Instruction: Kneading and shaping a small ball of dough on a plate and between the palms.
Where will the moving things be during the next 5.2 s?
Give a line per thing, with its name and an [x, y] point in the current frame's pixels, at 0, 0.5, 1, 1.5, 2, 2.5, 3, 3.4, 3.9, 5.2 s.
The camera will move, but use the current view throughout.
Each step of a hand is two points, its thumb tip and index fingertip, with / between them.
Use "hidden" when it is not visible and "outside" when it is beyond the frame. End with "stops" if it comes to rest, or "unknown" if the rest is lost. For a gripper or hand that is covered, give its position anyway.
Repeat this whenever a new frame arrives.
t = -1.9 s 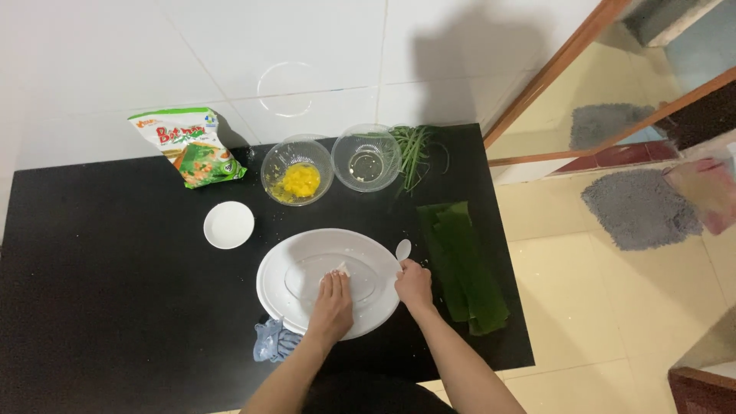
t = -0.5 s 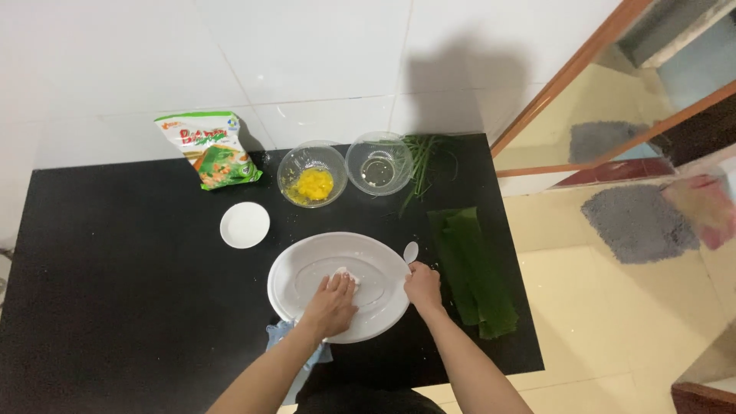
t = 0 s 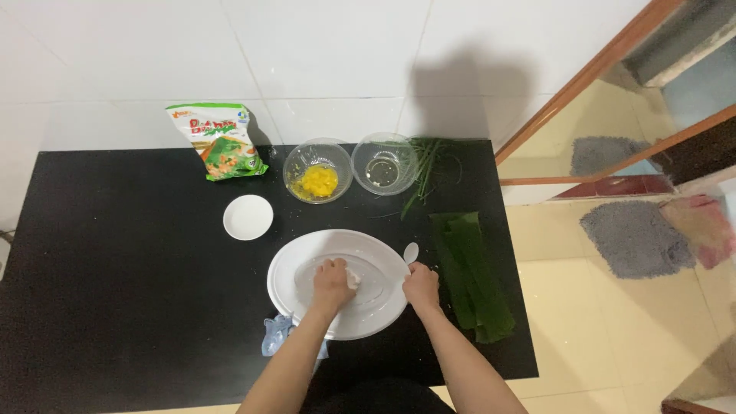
small ball of white dough: [350, 279] [348, 282] [353, 284] [348, 281] [353, 277] [352, 276] [356, 270] [356, 266] [359, 274] hidden
left hand: [350, 291]/[342, 265] [364, 316]/[360, 283] [352, 291]/[347, 278] [338, 293]/[338, 275] [376, 315]/[363, 281] [351, 285]/[337, 271] [350, 279]/[348, 268] [385, 303]/[361, 272] [360, 284]/[353, 263] [365, 289]/[365, 287]
right hand: [409, 276]/[406, 274] [416, 278]/[406, 278] [413, 278]/[410, 278] [407, 286]/[405, 284] [409, 292]/[404, 293] [406, 292]/[405, 290] [404, 291]/[403, 291] stops

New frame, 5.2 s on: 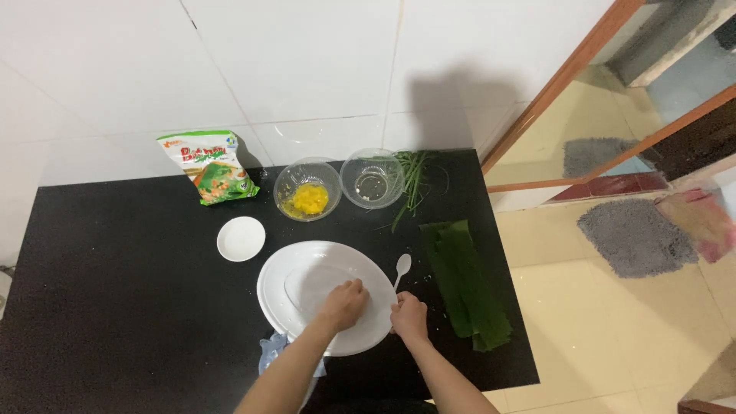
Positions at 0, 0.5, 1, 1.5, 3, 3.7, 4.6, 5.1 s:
small ball of white dough: hidden hidden [352, 310] [331, 297] hidden hidden [345, 297] [347, 301]
left hand: [358, 303]/[358, 301] [360, 333]/[361, 303] [345, 317]/[346, 301] [329, 301]/[330, 283] [340, 314]/[341, 295] [336, 298]/[338, 282] [342, 307]/[340, 291] [336, 294]/[342, 282]

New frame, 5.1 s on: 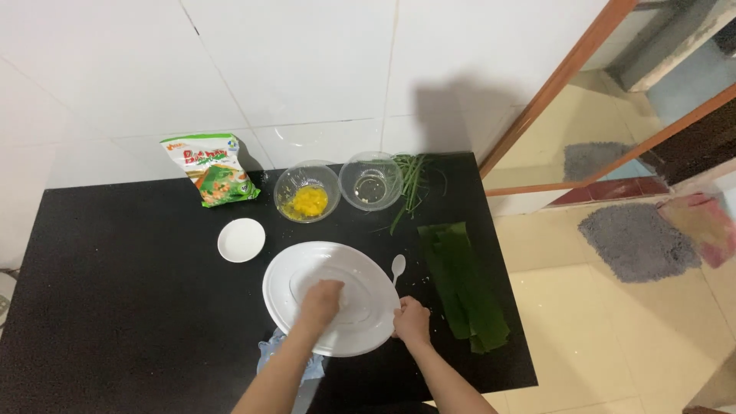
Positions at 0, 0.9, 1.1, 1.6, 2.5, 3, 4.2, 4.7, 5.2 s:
small ball of white dough: [346, 301] [351, 307] [350, 306] [347, 304] [332, 295] [342, 301] [344, 301] [352, 299] [353, 298]
left hand: [335, 294]/[341, 283] [357, 326]/[346, 293] [368, 336]/[353, 298] [345, 317]/[338, 288] [370, 338]/[349, 297] [345, 312]/[338, 292] [343, 300]/[338, 288] [345, 309]/[349, 293] [362, 310]/[357, 302]

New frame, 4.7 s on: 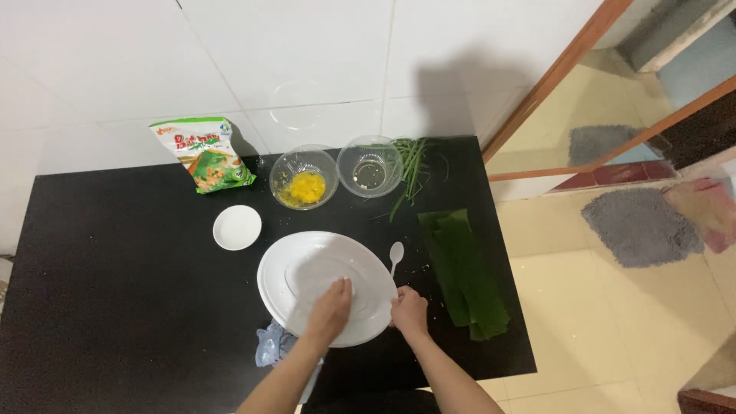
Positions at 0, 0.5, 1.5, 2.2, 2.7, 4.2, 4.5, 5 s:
small ball of white dough: [350, 289] [350, 288] hidden [345, 298] [355, 307] [337, 305] [334, 291] [341, 295]
left hand: [343, 298]/[347, 282] [360, 300]/[355, 291] [343, 312]/[347, 295] [364, 330]/[355, 303] [360, 318]/[358, 300] [335, 316]/[340, 298] [325, 288]/[329, 283] [349, 329]/[351, 298]

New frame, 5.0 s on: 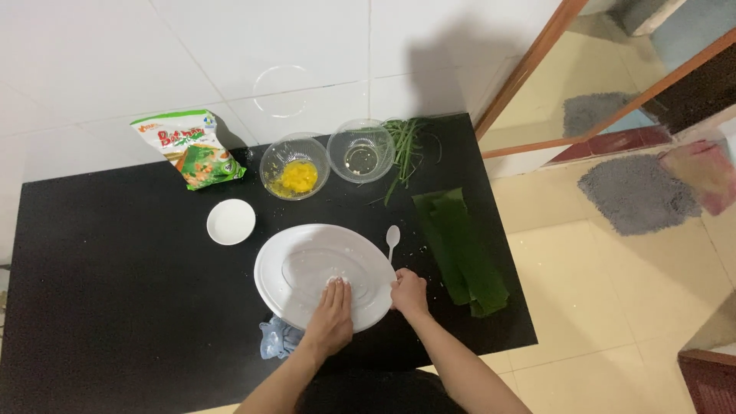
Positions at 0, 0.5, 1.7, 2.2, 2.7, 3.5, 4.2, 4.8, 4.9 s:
small ball of white dough: [338, 282] [342, 285] [335, 278] [331, 294] [331, 293] [336, 297] [330, 292] [305, 269] [310, 262]
left hand: [348, 315]/[348, 285] [341, 291]/[333, 274] [328, 287]/[325, 274] [333, 295]/[333, 274] [357, 335]/[347, 302] [334, 301]/[340, 288] [340, 303]/[337, 288] [323, 247]/[323, 275] [332, 246]/[328, 272]
right hand: [396, 282]/[390, 285] [393, 285]/[394, 282] [392, 289]/[392, 285] [393, 288]/[392, 286] [396, 290]/[390, 294] [392, 290]/[391, 287] [391, 290]/[391, 288] [395, 275]/[407, 270] [385, 269]/[393, 269]

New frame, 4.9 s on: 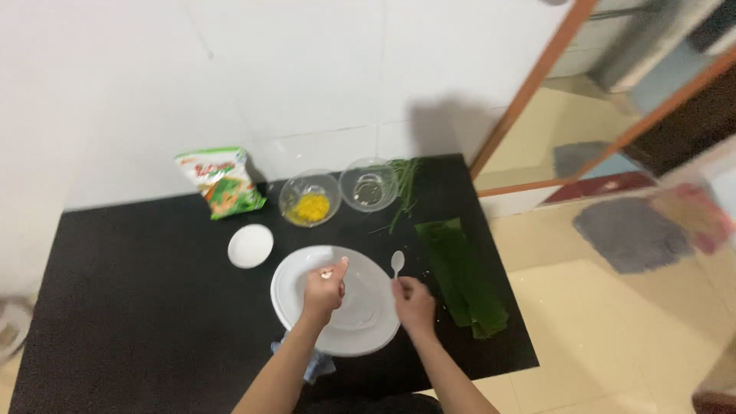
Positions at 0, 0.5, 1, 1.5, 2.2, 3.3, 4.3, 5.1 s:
small ball of white dough: [327, 275] [360, 288] [337, 297] [312, 281] [348, 276] [343, 283] [331, 288] [294, 280]
left hand: [346, 261]/[342, 284] [298, 264]/[322, 251] [301, 266]/[334, 256] [299, 249]/[319, 257] [326, 264]/[349, 267] [274, 242]/[319, 250] [297, 241]/[315, 270] [282, 240]/[309, 246]
right hand: [393, 280]/[400, 282] [368, 255]/[358, 276] [368, 260]/[332, 289] [340, 262]/[339, 264] [377, 245]/[348, 253] [340, 247]/[335, 248] [363, 241]/[313, 243] [301, 263]/[293, 241]

